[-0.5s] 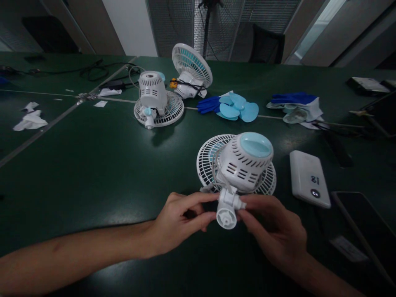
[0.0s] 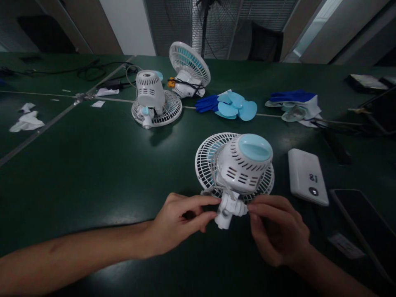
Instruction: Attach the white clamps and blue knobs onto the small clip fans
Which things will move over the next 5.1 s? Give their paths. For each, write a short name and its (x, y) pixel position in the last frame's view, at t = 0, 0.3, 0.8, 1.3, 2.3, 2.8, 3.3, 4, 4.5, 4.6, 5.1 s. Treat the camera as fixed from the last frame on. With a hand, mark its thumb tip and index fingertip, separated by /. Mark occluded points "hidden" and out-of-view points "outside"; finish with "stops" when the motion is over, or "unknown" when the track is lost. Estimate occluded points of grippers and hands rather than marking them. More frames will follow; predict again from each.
chunky white clamp bracket: (225, 212) (224, 211) (221, 209) (220, 209) (218, 207) (222, 211) (225, 212) (223, 211) (220, 210) stops
left hand: (213, 219)/(221, 201) (211, 214)/(222, 200) (206, 210)/(218, 200) (205, 209)/(217, 200) (203, 209)/(217, 198) (204, 210)/(219, 201) (205, 212)/(222, 203) (204, 212)/(221, 200) stops
right hand: (255, 216)/(250, 210) (252, 216)/(246, 214) (247, 208)/(244, 207) (246, 207)/(242, 207) (240, 212)/(238, 213) (245, 207)/(247, 213) (248, 208)/(249, 203) (253, 220)/(243, 222) (249, 221)/(237, 222) (248, 220)/(237, 221) (254, 226)/(237, 220)

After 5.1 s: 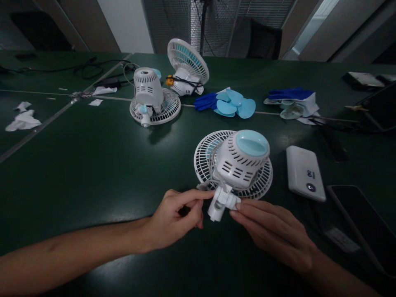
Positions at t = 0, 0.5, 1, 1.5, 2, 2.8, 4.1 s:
right hand: (252, 221)/(235, 216) (252, 225)/(234, 220) (250, 220)/(235, 218) (247, 215)/(234, 216) (246, 213)/(235, 214) (240, 207)/(235, 208) (239, 210)/(234, 202)

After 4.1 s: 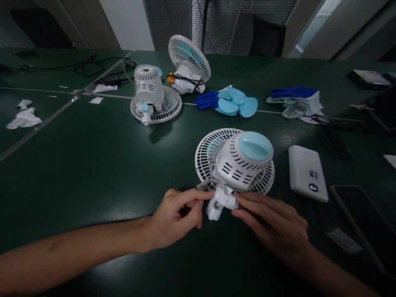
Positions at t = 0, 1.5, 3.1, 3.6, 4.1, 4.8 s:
white clip fan with blue cap: (237, 163) (237, 163) hidden (81, 104) stops
chunky white clamp bracket: (217, 203) (219, 205) hidden (72, 128) stops
blue knob with bolt: (144, 106) (144, 106) (144, 106) (144, 106) (145, 108) (146, 127)
right hand: (240, 210)/(235, 202) (242, 202)/(238, 202) (252, 205)/(246, 215) (247, 202)/(242, 213) (245, 203)/(239, 211) (240, 204)/(237, 212)

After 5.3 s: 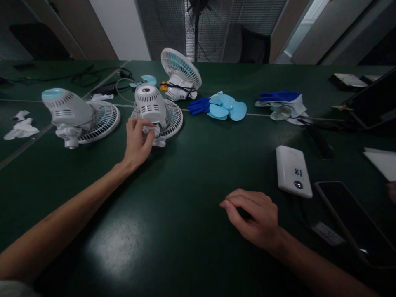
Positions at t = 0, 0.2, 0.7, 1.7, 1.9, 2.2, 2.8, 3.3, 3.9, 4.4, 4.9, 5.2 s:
white clip fan without cap: (155, 113) (175, 127) (232, 168) stops
forked white clamp bracket: (158, 142) (170, 149) (213, 200) (195, 194) (195, 194) (195, 194) (195, 194) (195, 194) (198, 199) (197, 206) (190, 215) (189, 208)
blue knob with bolt: (140, 145) (140, 150) (140, 150) (201, 221) (216, 239) (220, 230) (226, 228) (232, 229) (241, 201) (232, 200) stops
left hand: (153, 132)/(154, 127) (170, 149)/(172, 146) (210, 209)/(221, 198) (216, 289)/(219, 286) (212, 262)/(221, 261) (208, 231)/(218, 223) (212, 230)/(213, 219) (212, 229)/(213, 218) (188, 199)/(199, 194) (192, 209)/(197, 199) (189, 236)/(189, 215) (197, 234)/(191, 207)
right hand: (226, 203)/(225, 210) (227, 203)/(224, 209) (232, 208)/(227, 214) (222, 252)/(225, 239) (218, 247)/(216, 230) (222, 233)/(218, 231) (229, 231)/(226, 230) (233, 231)/(232, 233) (239, 204)/(242, 197) (232, 205)/(234, 198) stops

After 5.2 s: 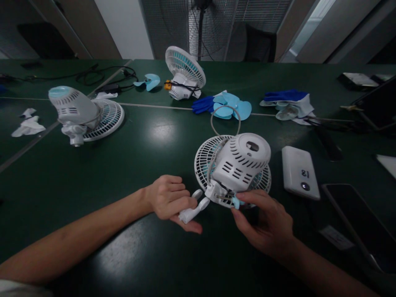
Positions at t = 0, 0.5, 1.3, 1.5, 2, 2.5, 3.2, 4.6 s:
forked white clamp bracket: (194, 208) (200, 211) (204, 203) (204, 202) (207, 204) stops
blue knob with bolt: (236, 201) (232, 203) (234, 207) (231, 203) (221, 201) (217, 198) (218, 198) (220, 201)
left hand: (201, 234)/(194, 206) (200, 241)/(200, 211) (204, 229)/(203, 201) (205, 226)/(204, 199) (207, 228)/(208, 203) (205, 226)/(207, 205) stops
right hand: (237, 207)/(237, 199) (234, 207)/(234, 200) (234, 210)/(235, 204) (232, 208)/(232, 203) (233, 205)/(222, 201) (232, 210)/(218, 196) (235, 209)/(222, 203) (239, 208)/(225, 199)

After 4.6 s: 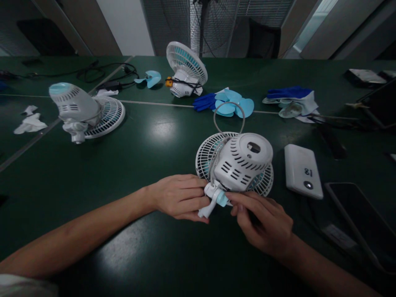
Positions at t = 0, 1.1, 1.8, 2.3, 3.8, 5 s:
right hand: (241, 205)/(227, 197) (237, 214)/(223, 207) (227, 212)/(222, 207) (231, 204)/(227, 200) (230, 211)/(225, 207) (230, 211)/(224, 208)

